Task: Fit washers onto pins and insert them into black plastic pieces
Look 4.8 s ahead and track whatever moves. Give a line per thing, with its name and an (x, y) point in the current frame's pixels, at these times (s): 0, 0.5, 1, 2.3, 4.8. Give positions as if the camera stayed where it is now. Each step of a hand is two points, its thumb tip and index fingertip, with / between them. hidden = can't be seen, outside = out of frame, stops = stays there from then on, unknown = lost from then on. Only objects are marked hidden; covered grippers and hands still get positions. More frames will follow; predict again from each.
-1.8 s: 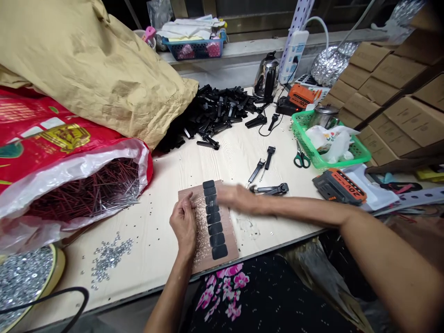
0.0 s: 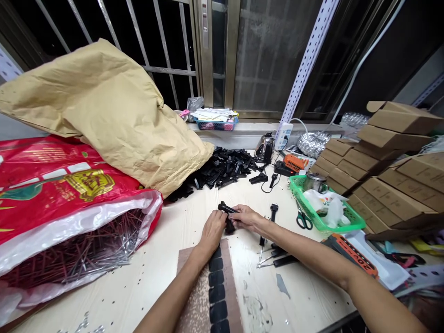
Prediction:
bunch of black plastic pieces: (229, 223) (247, 220) (216, 207) (217, 205) outside
black plastic piece: (228, 208) (258, 182) (227, 181) (227, 181) hidden
black plastic piece: (259, 179) (259, 179) (259, 179) (273, 182) hidden
left hand: (224, 221)/(230, 221) (243, 220)/(245, 221) (224, 203)/(221, 204) (228, 206)/(225, 201) outside/(82, 330)
right hand: (227, 214)/(229, 213) (260, 187)/(255, 191) (242, 194)/(237, 188) (270, 179)/(272, 176) (61, 294)/(70, 283)

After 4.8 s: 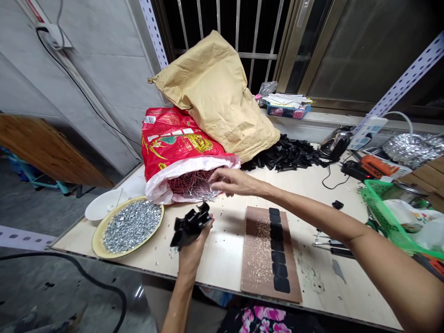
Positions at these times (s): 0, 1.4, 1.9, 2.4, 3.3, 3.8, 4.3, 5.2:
bunch of black plastic pieces: (191, 226) (185, 214) (188, 219) (181, 224) (199, 220) (185, 224) (180, 219) (219, 217)
left hand: (211, 223)/(206, 216) (208, 214)/(200, 208) (210, 219)/(202, 212) (207, 224)/(198, 216) (222, 223)/(212, 212) (212, 223)/(202, 214) (206, 219)/(195, 208) (231, 220)/(224, 214)
right hand: (213, 188)/(211, 186) (217, 195)/(216, 197) unknown

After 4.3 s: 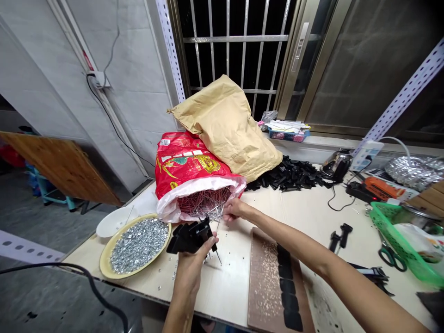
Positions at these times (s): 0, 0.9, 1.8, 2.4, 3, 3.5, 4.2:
bunch of black plastic pieces: (191, 237) (227, 236) (210, 231) (217, 230) (202, 230) (219, 222) (228, 220)
thin metal pin: hidden hidden (223, 188) (223, 212) hidden hidden hidden
thin metal pin: hidden hidden hidden hidden hidden (224, 211) (231, 205)
left hand: (215, 237)/(204, 226) (239, 240)/(232, 234) (225, 234)/(218, 228) (229, 235)/(223, 231) (220, 233)/(213, 228) (231, 232)/(227, 227) (231, 232)/(230, 231)
right hand: (224, 214)/(223, 212) (236, 227)/(234, 221) (222, 194)/(222, 181) (221, 208)/(217, 202) (227, 197)/(225, 199) (237, 198)/(232, 204) (236, 203)/(241, 210)

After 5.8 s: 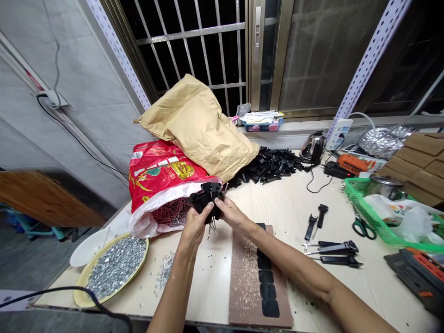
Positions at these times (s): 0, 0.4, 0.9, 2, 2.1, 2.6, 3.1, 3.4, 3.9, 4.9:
bunch of black plastic pieces: (207, 199) (208, 202) (216, 198) hidden hidden hidden hidden hidden hidden hidden
black plastic piece with metal pin: hidden hidden hidden (262, 255) (253, 241) (252, 234) (274, 225) (255, 229) (258, 230) (265, 235)
small metal washer: hidden hidden hidden hidden hidden hidden hidden (231, 228) (240, 227) (244, 231)
left hand: (213, 205)/(211, 198) (219, 210)/(214, 200) (226, 207)/(220, 193) (267, 243)/(266, 217) (245, 251)/(246, 226) (181, 248)/(182, 255) (190, 243)/(191, 245) (231, 230)/(229, 229) (241, 231)/(239, 228) (246, 234)/(243, 231)
right hand: (214, 201)/(210, 201) (212, 201)/(206, 192) unknown

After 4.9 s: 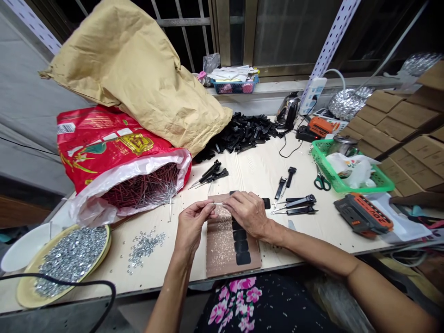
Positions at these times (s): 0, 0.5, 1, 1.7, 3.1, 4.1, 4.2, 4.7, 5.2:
black plastic piece with metal pin: (234, 203) (236, 206) (246, 201) (251, 229) hidden hidden hidden hidden hidden
black plastic piece with metal pin: (216, 177) (216, 177) (216, 177) (216, 177) (214, 179) (213, 184) (213, 184) (208, 208) (213, 207)
left hand: (214, 206)/(213, 203) (217, 206)/(214, 203) (219, 208)/(218, 201) (218, 211)/(217, 208) (204, 222)/(208, 218) (153, 230)/(157, 235) (153, 231)/(158, 235) (173, 220)/(176, 217) (182, 216)/(182, 214)
right hand: (226, 205)/(226, 205) (226, 208)/(226, 205) (239, 203)/(237, 202) (247, 216)/(249, 221) (218, 185)/(215, 186) (202, 183)/(201, 181) (204, 191)/(202, 190) (191, 218)/(183, 215) (198, 215)/(193, 212)

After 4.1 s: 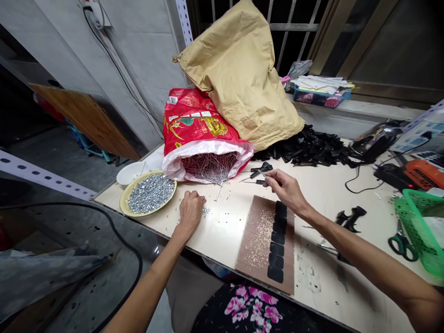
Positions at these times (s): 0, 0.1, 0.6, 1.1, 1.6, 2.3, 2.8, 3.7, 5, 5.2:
black plastic piece with metal pin: (264, 182) (266, 183) (261, 205) (268, 206) (276, 210) (276, 211) (296, 214) (296, 227) hidden hidden
small metal washer: hidden hidden (237, 198) (245, 198) (253, 201) (255, 203) hidden hidden hidden hidden
left hand: (205, 198)/(205, 204) (205, 199)/(206, 204) (236, 199)/(235, 198) (245, 200)/(241, 198) (253, 202)/(250, 198) (255, 205)/(252, 201) (265, 208)/(258, 196) (266, 214)/(255, 199) (225, 222)/(227, 214) (198, 211)/(199, 206)
right hand: (268, 178)/(264, 176) (267, 186)/(263, 184) (251, 205)/(243, 199) (258, 205)/(251, 200) (263, 208)/(262, 206) (264, 209)/(261, 206) (284, 209)/(280, 207) (294, 223)/(291, 229) (253, 182)/(254, 183) (256, 181)/(255, 182)

